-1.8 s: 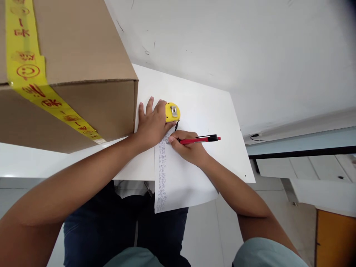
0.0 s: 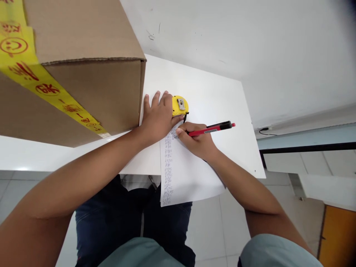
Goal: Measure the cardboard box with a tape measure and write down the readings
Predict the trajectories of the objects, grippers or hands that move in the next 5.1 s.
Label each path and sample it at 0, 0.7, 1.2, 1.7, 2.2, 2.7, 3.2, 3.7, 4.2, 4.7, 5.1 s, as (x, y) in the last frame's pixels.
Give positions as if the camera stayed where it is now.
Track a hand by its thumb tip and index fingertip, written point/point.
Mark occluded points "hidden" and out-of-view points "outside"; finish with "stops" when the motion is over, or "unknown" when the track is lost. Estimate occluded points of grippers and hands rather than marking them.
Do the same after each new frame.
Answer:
cardboard box with yellow tape: (70, 67) (70, 67) (70, 67) (70, 67) (70, 67) (70, 67) (70, 67) (70, 67) (40, 71) outside outside
yellow tape measure: (180, 106) (180, 107) (179, 107) (180, 107) (178, 107) (176, 106) (174, 106) (199, 209) (160, 216) (116, 224) (77, 230)
red and black pen: (207, 130) (207, 129) (208, 129) (209, 130) (235, 128) (203, 118) (196, 119) (209, 128) stops
left hand: (181, 117)/(171, 98) (181, 116)/(171, 96) (182, 116)/(170, 97) (182, 117)/(170, 98) (181, 117)/(170, 97) (177, 115)/(166, 94) (176, 114)/(168, 95) (191, 206)/(203, 185) unknown
right hand: (177, 130)/(187, 141) (178, 129)/(188, 141) (180, 129)/(188, 140) (180, 130)/(188, 141) (214, 108)/(207, 111) (209, 112)/(195, 103) (200, 112)/(190, 104) (198, 217)/(192, 157) unknown

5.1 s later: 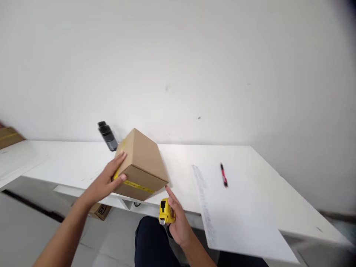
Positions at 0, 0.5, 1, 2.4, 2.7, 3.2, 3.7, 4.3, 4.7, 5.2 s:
cardboard box with yellow tape: (139, 165) (144, 173) (168, 180) stops
yellow tape measure: (166, 211) (164, 232) (193, 256) (230, 196) (235, 200) (224, 198) (220, 197) (213, 194) (234, 229) (239, 262)
left hand: (126, 174)/(125, 153) (123, 194)/(123, 178) (147, 205)/(153, 193) (119, 182)/(121, 178) (120, 191)/(126, 186) (130, 197)/(138, 187) (136, 195)/(142, 187) (135, 187)/(141, 182) (153, 215)/(161, 216) (212, 257)/(202, 227)
right hand: (171, 197)/(166, 187) (161, 217)/(168, 192) (190, 247)/(197, 207) (233, 200)/(223, 179) (237, 196)/(226, 184) (225, 196)/(215, 183) (218, 195)/(208, 182) (210, 193)/(203, 180) (244, 244)/(229, 210) outside/(235, 248)

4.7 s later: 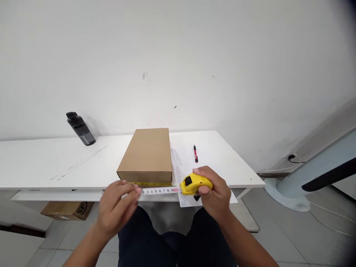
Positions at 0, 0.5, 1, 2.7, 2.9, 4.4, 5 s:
yellow tape measure: (195, 184) (199, 207) (196, 202) (190, 173) (185, 177) (184, 157) (184, 157)
left hand: (134, 192)/(140, 190) (183, 213)/(175, 193) (176, 208)/(175, 194) unknown
right hand: (200, 190)/(192, 172) (205, 230)/(195, 196) (195, 194)/(188, 177) (193, 158)/(192, 154) (186, 160)/(183, 155) (181, 152)/(187, 143) (181, 152)/(186, 144)

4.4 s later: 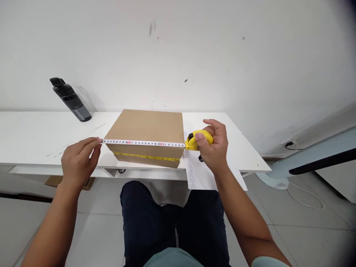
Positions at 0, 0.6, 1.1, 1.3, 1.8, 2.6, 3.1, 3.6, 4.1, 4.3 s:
yellow tape measure: (199, 140) (198, 140) (199, 139) (198, 139) (198, 139) (204, 144) (208, 148) (200, 138) (187, 188) (190, 208)
left hand: (98, 147)/(100, 141) (99, 137)/(103, 132) (99, 140)/(104, 132) (106, 142)/(109, 134) (109, 142)/(107, 136) (101, 147)/(102, 144) (101, 149)/(101, 143) (101, 137)/(102, 131) (167, 197)/(160, 179) (184, 229)/(172, 200)
right hand: (196, 133)/(203, 123) (194, 134)/(202, 124) (195, 133)/(204, 124) (194, 133)/(203, 124) (195, 133)/(203, 125) (201, 138)/(211, 129) (205, 141)/(217, 132) (199, 130)/(208, 123) (180, 191)/(192, 169) (185, 198)/(181, 175)

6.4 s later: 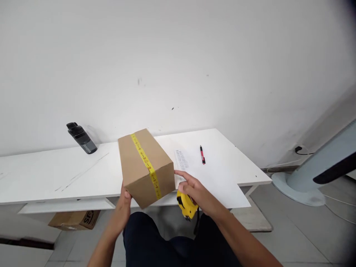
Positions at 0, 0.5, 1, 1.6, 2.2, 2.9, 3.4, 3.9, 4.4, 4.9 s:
yellow tape measure: (187, 203) (179, 213) (175, 206) (190, 176) (180, 172) (178, 170) (181, 172) (175, 169) (175, 169) (171, 163)
left hand: (126, 189)/(129, 175) (171, 237)/(166, 215) (141, 209)/(147, 206) (112, 168)/(114, 162) (115, 173)/(120, 162) (123, 170)/(123, 165) (119, 160)/(119, 156) (124, 162)/(125, 156) (125, 162)/(122, 161) (119, 155)/(113, 154)
right hand: (176, 185)/(171, 171) (175, 194)/(171, 183) (174, 195)/(177, 178) (183, 174)/(187, 164) (173, 168)/(170, 165) (171, 166)/(169, 163) (174, 167)/(172, 164) (166, 165)/(165, 161) (167, 164)/(165, 162) (166, 158)/(164, 154)

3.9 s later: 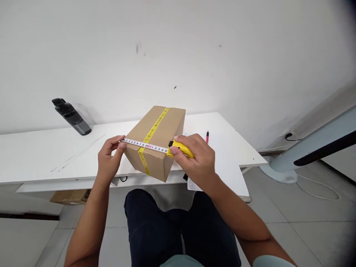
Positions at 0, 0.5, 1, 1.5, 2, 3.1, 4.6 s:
yellow tape measure: (180, 151) (181, 151) (176, 145) (175, 179) (185, 190) (188, 130) (181, 127)
red and black pen: (207, 138) (207, 138) (207, 138) (207, 138) (207, 138) (193, 136) (194, 133)
left hand: (123, 144)/(123, 138) (124, 144)/(120, 143) (117, 135)/(110, 135) (152, 188)/(145, 193) (176, 196)/(171, 185) (187, 125)/(187, 128) (182, 130)/(177, 128)
right hand: (173, 146)/(172, 142) (174, 145)/(172, 142) (172, 139)/(170, 135) (179, 179)/(174, 165) (182, 186)/(181, 176) (206, 135)/(199, 134) (183, 138)/(192, 144)

